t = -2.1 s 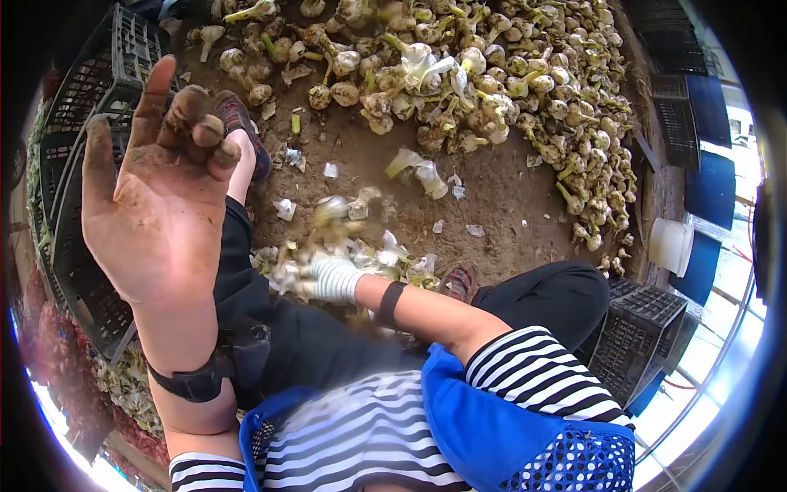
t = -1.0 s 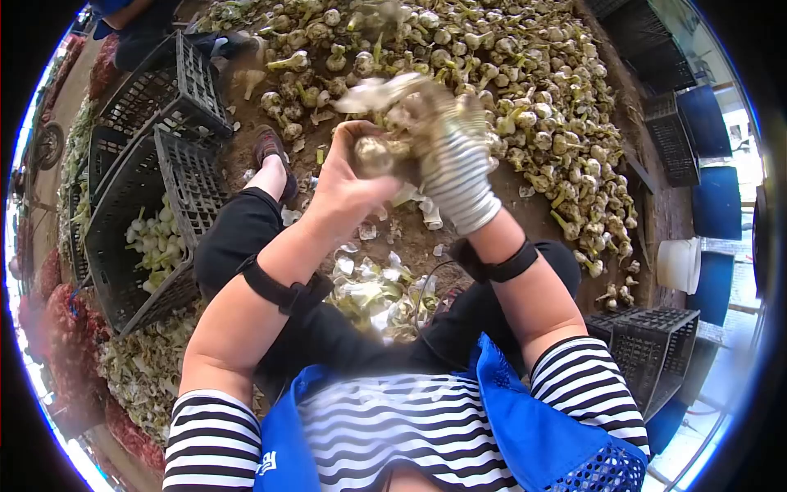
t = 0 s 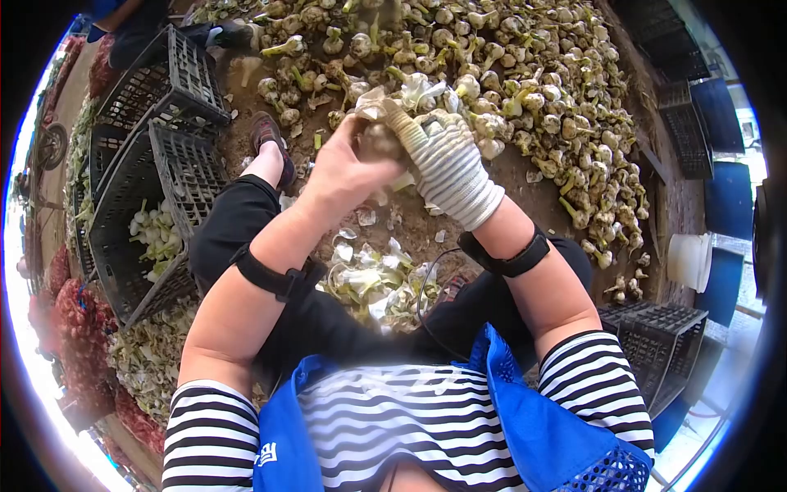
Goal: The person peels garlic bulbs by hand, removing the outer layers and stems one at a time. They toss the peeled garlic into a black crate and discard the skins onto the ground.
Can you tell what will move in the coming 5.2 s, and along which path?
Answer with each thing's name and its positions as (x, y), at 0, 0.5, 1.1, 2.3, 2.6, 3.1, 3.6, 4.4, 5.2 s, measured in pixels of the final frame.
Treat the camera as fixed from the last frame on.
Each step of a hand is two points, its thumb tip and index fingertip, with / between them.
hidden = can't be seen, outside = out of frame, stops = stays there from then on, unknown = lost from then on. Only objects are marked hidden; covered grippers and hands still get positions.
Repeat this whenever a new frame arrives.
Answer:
garlic bulb with stem: (379, 143) (383, 131) (382, 142) (397, 144) (375, 111) (353, 101) (365, 150) (369, 119) (372, 108)
left hand: (396, 161)/(389, 120) (401, 153)/(386, 118) (402, 165)/(391, 126) (378, 138)/(379, 118) (323, 99)/(339, 83) (310, 96)/(333, 104) (336, 98)/(359, 114) (325, 94)/(346, 77) (335, 106)/(365, 87)
right hand: (405, 156)/(390, 103) (406, 145)/(394, 82) (398, 152)/(384, 100) (412, 119)/(411, 112) (429, 143)/(431, 121) (452, 74)/(450, 32) (372, 169)/(380, 112) (446, 85)/(434, 96) (468, 69)/(462, 64)

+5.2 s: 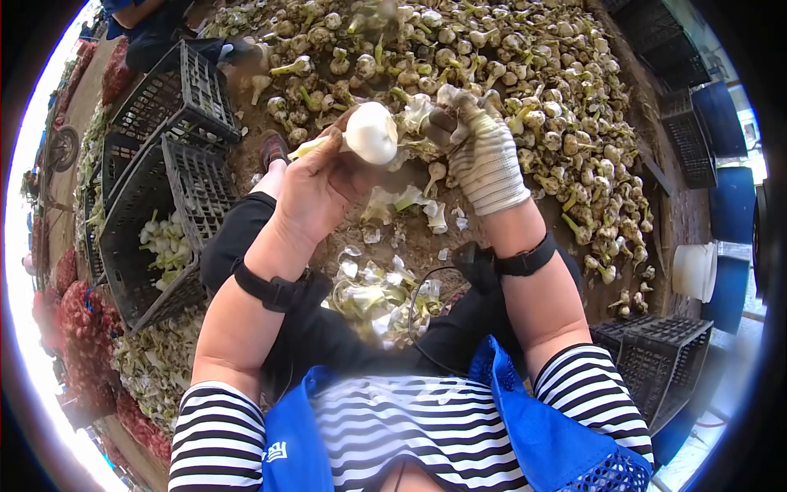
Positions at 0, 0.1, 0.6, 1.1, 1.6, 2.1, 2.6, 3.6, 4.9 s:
garlic bulb with stem: (370, 133) (371, 132) (118, 188) hidden hidden hidden hidden hidden hidden
garlic bulb with stem: hidden hidden hidden (414, 108) (364, 176) (373, 165) (374, 168) (376, 185) (382, 150)
left hand: (336, 132)/(364, 113) (332, 129)/(360, 113) (150, 144)/(197, 107) (319, 106)/(314, 99) (386, 194)/(379, 144) (385, 176)/(381, 142) (386, 187)/(390, 148) (370, 185)/(386, 156) (389, 183)/(371, 125)
right hand: (460, 93)/(455, 88) (439, 99)/(443, 81) (468, 126)/(486, 128) (411, 97)/(415, 87) (370, 167)/(366, 115) (402, 173)/(384, 123) (396, 174)/(376, 130) (391, 198)/(367, 146) (402, 151)/(396, 140)

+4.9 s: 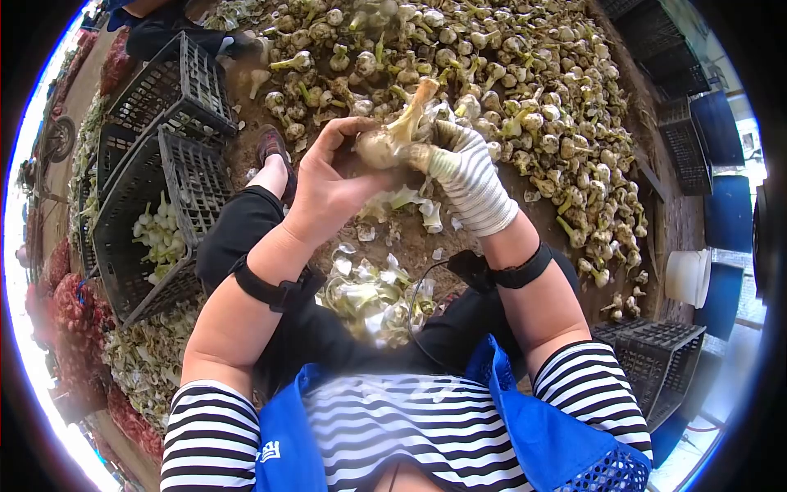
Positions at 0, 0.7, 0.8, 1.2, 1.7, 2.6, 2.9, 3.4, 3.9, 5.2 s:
garlic bulb with stem: (382, 146) (381, 145) (381, 148) (394, 139) (364, 175) (357, 150) (362, 150) (360, 159) (355, 174) (374, 147)
left hand: (388, 179)/(372, 121) (379, 166)/(370, 126) (398, 173)/(372, 131) (362, 118)/(397, 116) (365, 191)/(370, 135) (343, 124)/(375, 117) (329, 116)/(354, 95) (345, 128)/(361, 122) (344, 140)/(367, 143) (373, 171)/(388, 153)
right hand: (404, 147)/(398, 137) (425, 118)/(409, 94) (401, 131)/(393, 111) (422, 111)/(415, 102) (469, 100)/(466, 93) (410, 130)/(413, 134) (392, 141)/(380, 123) (394, 170)/(368, 145) (372, 199)/(359, 187) (395, 153)/(409, 146)

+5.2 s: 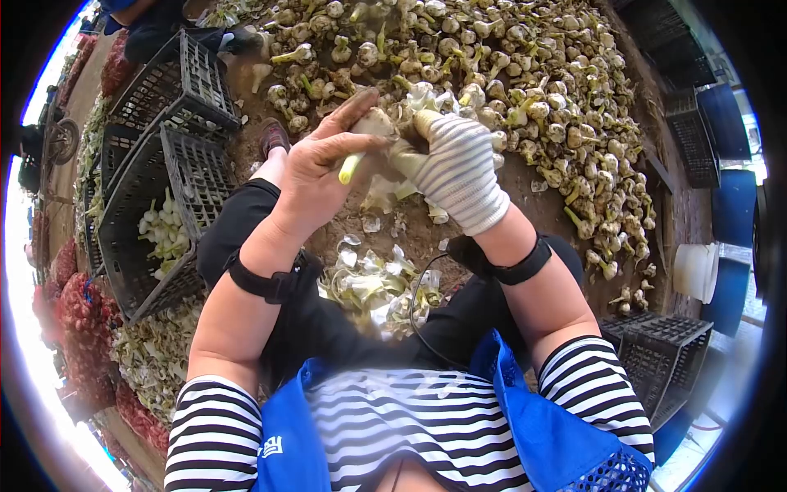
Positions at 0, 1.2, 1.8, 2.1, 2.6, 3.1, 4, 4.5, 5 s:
garlic bulb with stem: (373, 135) (378, 138) (270, 88) (95, 197) hidden hidden hidden hidden hidden
small garlic bulb with stem: hidden hidden hidden hidden hidden hidden (369, 122) (362, 153) (371, 156)
left hand: (373, 159)/(387, 141) (363, 164)/(366, 151) (238, 106)/(256, 88) (149, 130)/(211, 80) (161, 112)/(212, 76) (146, 121)/(193, 79) (296, 121)/(282, 79) (370, 171)/(373, 124) (381, 177)/(390, 136)
right hand: (395, 140)/(409, 134) (466, 83)/(462, 88) (354, 168)/(356, 164) (376, 180)/(375, 148) (396, 106)/(397, 100) (402, 176)/(412, 164) (371, 109)/(362, 119) (361, 136)/(343, 89) (404, 161)/(383, 112)

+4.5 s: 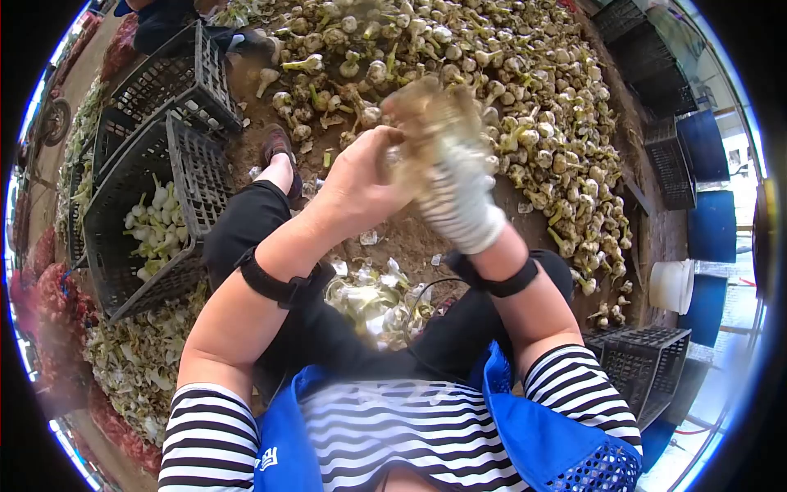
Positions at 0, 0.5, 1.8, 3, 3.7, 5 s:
small garlic bulb with stem: (403, 160) (406, 165) (397, 170) (418, 138) (387, 150) (410, 148)
left hand: (406, 178)/(411, 136) (413, 185)/(420, 149) (408, 192)/(408, 161) (415, 145)/(403, 122) (366, 134)/(375, 125) (395, 137)/(403, 119)
right hand: (406, 145)/(401, 100) (433, 172)/(427, 126) (414, 180)/(403, 134) (442, 128)/(434, 125) (475, 125)/(476, 112) (429, 153)/(423, 156)

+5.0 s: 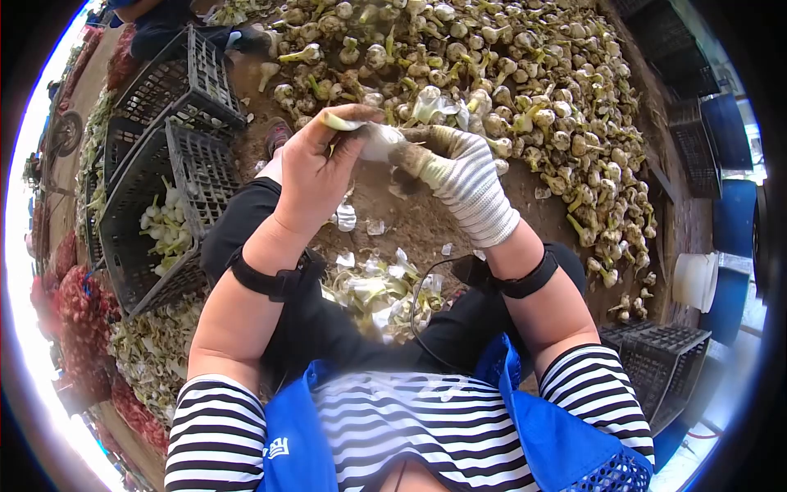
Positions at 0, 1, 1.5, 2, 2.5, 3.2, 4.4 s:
small garlic bulb with stem: (380, 143) (377, 119) (361, 125) (134, 205) hidden hidden hidden
garlic bulb with stem: hidden hidden hidden hidden (349, 116) (371, 143) (379, 119)
left hand: (363, 132)/(369, 111) (346, 122)/(369, 100) (329, 127)/(356, 112) (180, 109)/(234, 77) (345, 135)/(337, 91) (368, 170)/(368, 125) (354, 115)/(378, 123)
right hand: (401, 146)/(398, 150) (430, 95)/(426, 92) (391, 130)/(388, 116) (469, 155)/(474, 154) (386, 121)/(381, 111) (393, 162)/(374, 108) (404, 109)/(397, 104)

